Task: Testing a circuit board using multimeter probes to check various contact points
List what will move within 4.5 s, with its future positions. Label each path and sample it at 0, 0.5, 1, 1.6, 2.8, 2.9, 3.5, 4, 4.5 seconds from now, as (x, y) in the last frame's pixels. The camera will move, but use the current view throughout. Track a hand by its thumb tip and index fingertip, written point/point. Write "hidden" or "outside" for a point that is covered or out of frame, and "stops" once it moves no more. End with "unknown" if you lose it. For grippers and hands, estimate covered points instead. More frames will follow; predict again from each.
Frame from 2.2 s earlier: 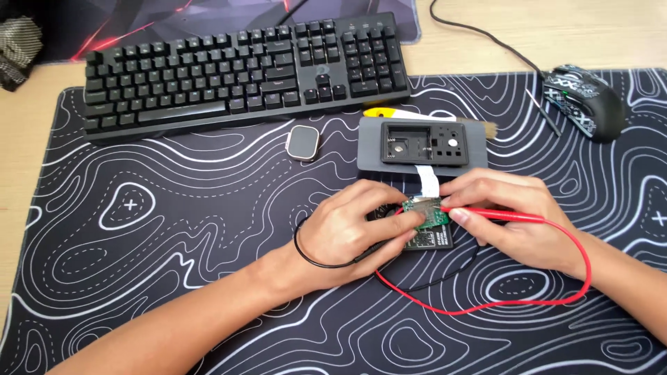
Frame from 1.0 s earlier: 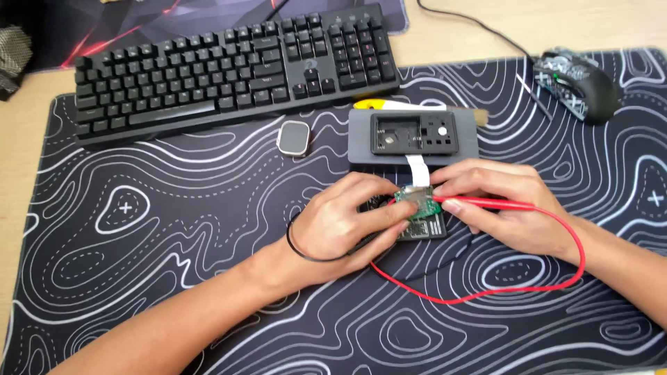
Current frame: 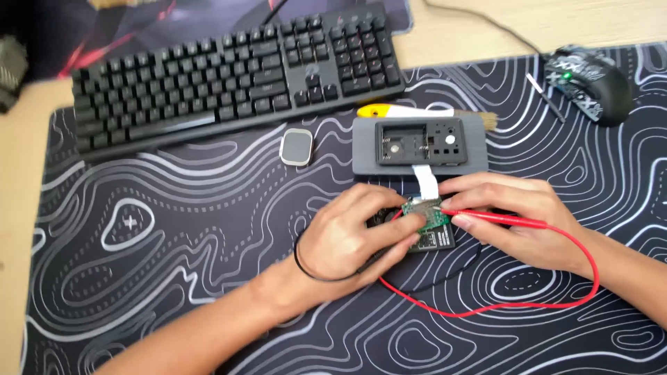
black multimeter probe: (375, 257) (375, 257) (375, 257) (377, 257) (378, 244) (376, 247) (383, 240) stops

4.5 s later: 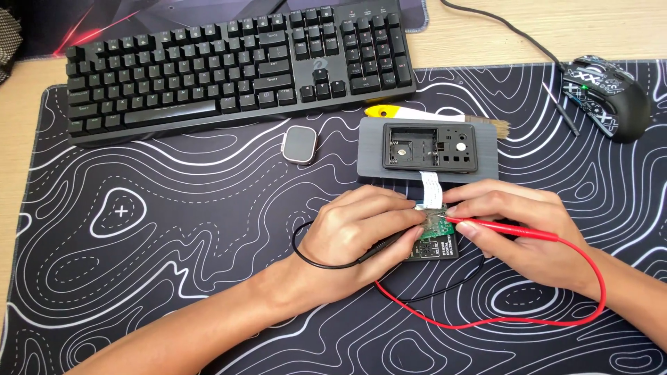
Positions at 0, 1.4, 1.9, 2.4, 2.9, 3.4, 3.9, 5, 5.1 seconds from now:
red multimeter probe: (504, 228) (505, 230) (514, 227) (520, 228) (516, 230) (517, 229) (513, 228) stops

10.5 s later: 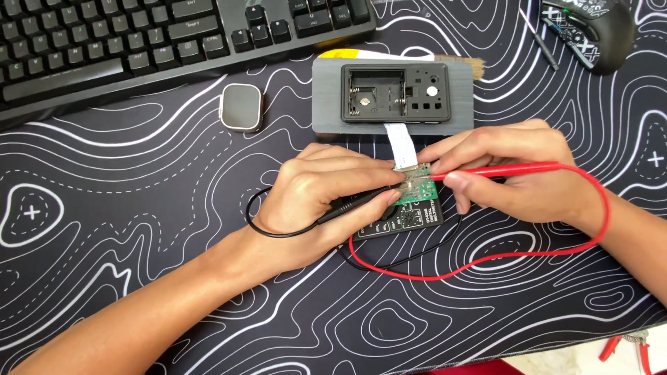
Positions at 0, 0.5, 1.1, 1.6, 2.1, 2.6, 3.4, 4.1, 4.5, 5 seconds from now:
red multimeter probe: (496, 171) (491, 173) (491, 177) (490, 179) (488, 175) (486, 179) stops
black multimeter probe: (351, 205) (339, 199) (347, 205) (348, 203) (341, 200) (342, 199) (341, 195) (335, 195) (339, 206) (345, 213)
left hand: (396, 200)/(407, 183) (387, 201)/(399, 186) (393, 200)/(406, 182) (390, 199)/(403, 179) (386, 199)/(401, 180) (386, 199)/(401, 180) (386, 198)/(400, 185) (380, 201)/(394, 191) (387, 208)/(398, 196) (389, 206)/(402, 189)
right hand: (445, 176)/(437, 175) (440, 183)/(433, 178) (439, 185)/(433, 179) (440, 186)/(434, 179) (436, 185)/(428, 177) (437, 183)/(424, 174) (436, 182)/(423, 176) (433, 185)/(423, 176) stops

